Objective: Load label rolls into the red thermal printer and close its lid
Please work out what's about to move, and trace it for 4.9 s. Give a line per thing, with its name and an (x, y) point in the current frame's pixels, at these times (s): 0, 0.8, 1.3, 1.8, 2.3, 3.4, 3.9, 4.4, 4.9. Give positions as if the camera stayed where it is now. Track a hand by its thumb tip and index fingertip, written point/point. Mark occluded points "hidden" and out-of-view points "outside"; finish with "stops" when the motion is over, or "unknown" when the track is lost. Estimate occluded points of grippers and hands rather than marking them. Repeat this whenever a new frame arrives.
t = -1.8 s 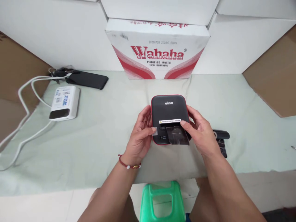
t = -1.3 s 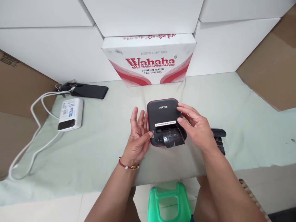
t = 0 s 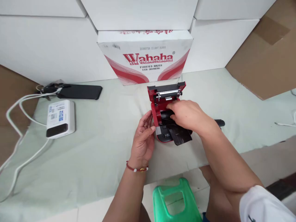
black label roll: (172, 122) (199, 127) (189, 144) stops
black label roll: (220, 123) (220, 123) (216, 125) (207, 132) (165, 125) (166, 117) stops
left hand: (156, 124)/(152, 112) (158, 124)/(153, 111) (157, 125)/(152, 111) (159, 125)/(153, 112) (158, 125)/(153, 112) (170, 137)/(174, 129) (169, 136)/(174, 129) (175, 139)/(179, 130) (176, 139)/(180, 135)
right hand: (174, 114)/(169, 115) (201, 121)/(193, 118) (216, 126)/(209, 124) (208, 142)/(194, 129) (168, 122)/(159, 119) (174, 116)/(171, 117) (174, 114)/(169, 112) (172, 103)/(167, 104) (186, 93)/(181, 82)

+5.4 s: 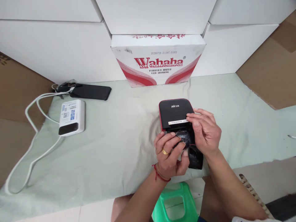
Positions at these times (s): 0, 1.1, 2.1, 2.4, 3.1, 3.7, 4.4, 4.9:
black label roll: (196, 157) (196, 157) (196, 157) (196, 157) (196, 157) (214, 134) (181, 129) (184, 139)
black label roll: (182, 138) (180, 139) (178, 127) (178, 127) (214, 144) (214, 164) stops
left hand: (182, 151)/(185, 144) (169, 131)/(149, 103) (168, 130)/(160, 110) stops
right hand: (195, 121)/(184, 120) (191, 138)/(183, 138) (179, 117)/(177, 119) (176, 118)/(173, 119) (213, 133)/(206, 128) (218, 133)/(206, 125) (179, 120)/(175, 124) (186, 103)/(183, 88)

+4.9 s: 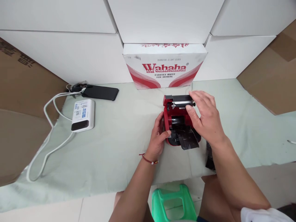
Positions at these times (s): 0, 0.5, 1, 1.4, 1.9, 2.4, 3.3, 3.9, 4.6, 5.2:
black label roll: (182, 126) (182, 126) (182, 126) (182, 126) (182, 126) (182, 129) (206, 150) (190, 155) stops
black label roll: (210, 158) (210, 158) (210, 158) (210, 158) (210, 158) (210, 158) (210, 158) (236, 146) (182, 126) (183, 134)
left hand: (172, 130)/(165, 112) (168, 130)/(169, 116) (167, 127)/(169, 122) (170, 131)/(153, 107) (171, 131)/(156, 108) (172, 130)/(165, 112) stops
right hand: (188, 105)/(185, 92) (193, 126)/(182, 124) (193, 125)/(183, 127) (196, 132)/(189, 130) (201, 132)/(193, 142) (179, 118)/(176, 121) (208, 136)/(204, 129) (234, 150)/(224, 141) (184, 120)/(178, 120) (196, 129)/(186, 129)

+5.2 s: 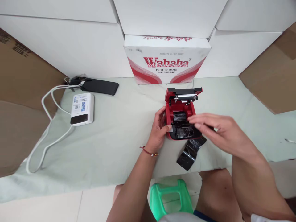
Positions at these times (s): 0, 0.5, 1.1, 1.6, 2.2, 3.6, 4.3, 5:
black label roll: (191, 150) (191, 150) (191, 150) (191, 150) (191, 150) (191, 150) (191, 150) (189, 125)
black label roll: (181, 121) (181, 121) (181, 121) (181, 121) (181, 121) (182, 120) (218, 148) (223, 140)
left hand: (172, 125)/(166, 108) (172, 126)/(163, 105) (168, 119)/(170, 109) (172, 122)/(165, 104) (173, 126)/(165, 103) stops
right hand: (197, 125)/(187, 125) (192, 104)/(187, 93) (193, 123)/(184, 119) (193, 123)/(183, 120) (204, 133)/(195, 121) (184, 115)/(179, 114) (211, 135)/(205, 130) (193, 117)/(183, 113)

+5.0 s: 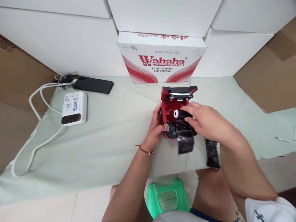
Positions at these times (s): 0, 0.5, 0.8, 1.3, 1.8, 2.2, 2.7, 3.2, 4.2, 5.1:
black label roll: (184, 125) (178, 118) (180, 125) (184, 132) (184, 132) (184, 132) (184, 132) (184, 132) (178, 121) (187, 152)
black label roll: (213, 152) (213, 152) (213, 152) (213, 152) (213, 152) (213, 152) (213, 152) (213, 152) (213, 152) (212, 144)
left hand: (168, 126)/(163, 103) (168, 126)/(162, 103) (167, 126)/(162, 103) (168, 126)/(162, 103) (162, 121)/(167, 109) (164, 117)/(166, 116) (167, 125)/(164, 112) (167, 126)/(150, 100) (169, 124)/(162, 104) (169, 124)/(163, 104)
right hand: (188, 117)/(179, 112) (183, 113)/(178, 116) (180, 115)/(175, 116) (186, 96)/(184, 80) (191, 121)/(180, 117) (196, 124)/(184, 121) (192, 128)/(184, 122) (191, 133)/(185, 134) (181, 115)/(174, 112) (213, 138)/(208, 131)

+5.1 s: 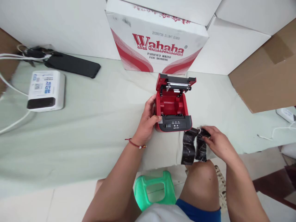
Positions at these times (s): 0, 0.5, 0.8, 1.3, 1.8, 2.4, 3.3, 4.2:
black label roll: (203, 139) (199, 135) (174, 113) (170, 115) (173, 122) (173, 122) (173, 122) (171, 113)
left hand: (162, 116)/(157, 95) (163, 116)/(158, 95) (163, 116)/(158, 95) (163, 117)/(157, 95) (162, 117)/(157, 95) (148, 103)/(161, 103) (164, 119)/(153, 90) (164, 118)/(154, 92)
right hand: (204, 134)/(200, 127) (202, 135)/(190, 126) (176, 108)/(171, 106) (176, 118)/(164, 119) (183, 90)/(181, 70) (184, 112)/(174, 110) (177, 126)/(177, 135) (176, 107)/(174, 111)

